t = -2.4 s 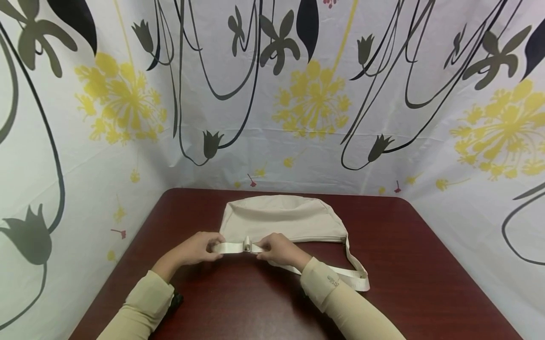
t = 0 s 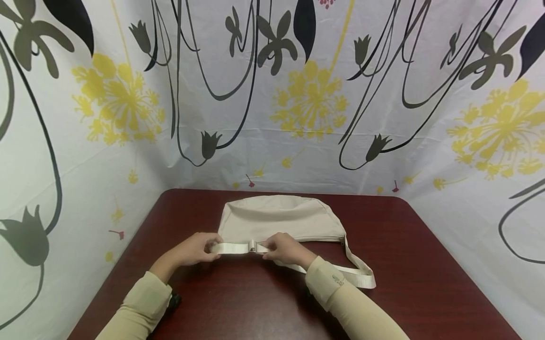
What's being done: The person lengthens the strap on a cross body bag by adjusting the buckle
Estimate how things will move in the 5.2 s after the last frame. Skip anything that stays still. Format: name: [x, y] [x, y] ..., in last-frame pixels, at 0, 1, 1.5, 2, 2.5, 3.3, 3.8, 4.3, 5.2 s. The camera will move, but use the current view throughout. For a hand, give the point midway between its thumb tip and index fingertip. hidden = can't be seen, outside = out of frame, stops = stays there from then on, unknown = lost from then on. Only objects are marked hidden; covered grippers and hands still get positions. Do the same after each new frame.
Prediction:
left hand: [226, 252] [240, 251] [258, 254] [257, 256] stops
right hand: [273, 256] [273, 256] [266, 258] [269, 257] [265, 258] [260, 259] [260, 260] [262, 260] [264, 260]

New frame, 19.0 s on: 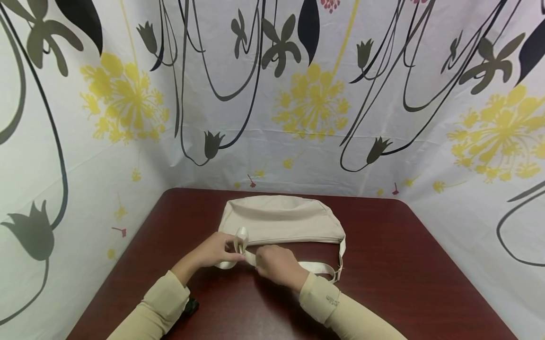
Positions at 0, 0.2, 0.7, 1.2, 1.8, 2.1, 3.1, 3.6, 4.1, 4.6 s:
right hand: [263, 266] [261, 265] [259, 266] [263, 266] [255, 262] [251, 265] [259, 264] stops

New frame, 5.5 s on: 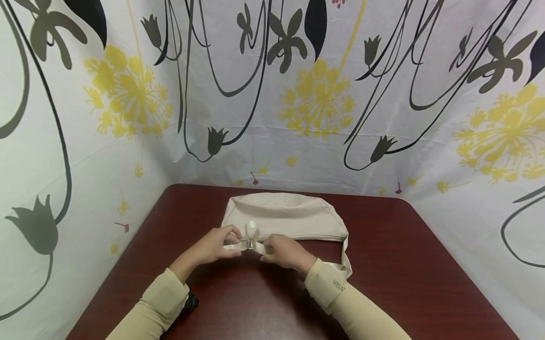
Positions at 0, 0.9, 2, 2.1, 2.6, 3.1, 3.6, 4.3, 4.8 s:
right hand: [270, 259] [275, 260] [275, 261] [275, 261] [277, 262] [278, 264] [280, 265] stops

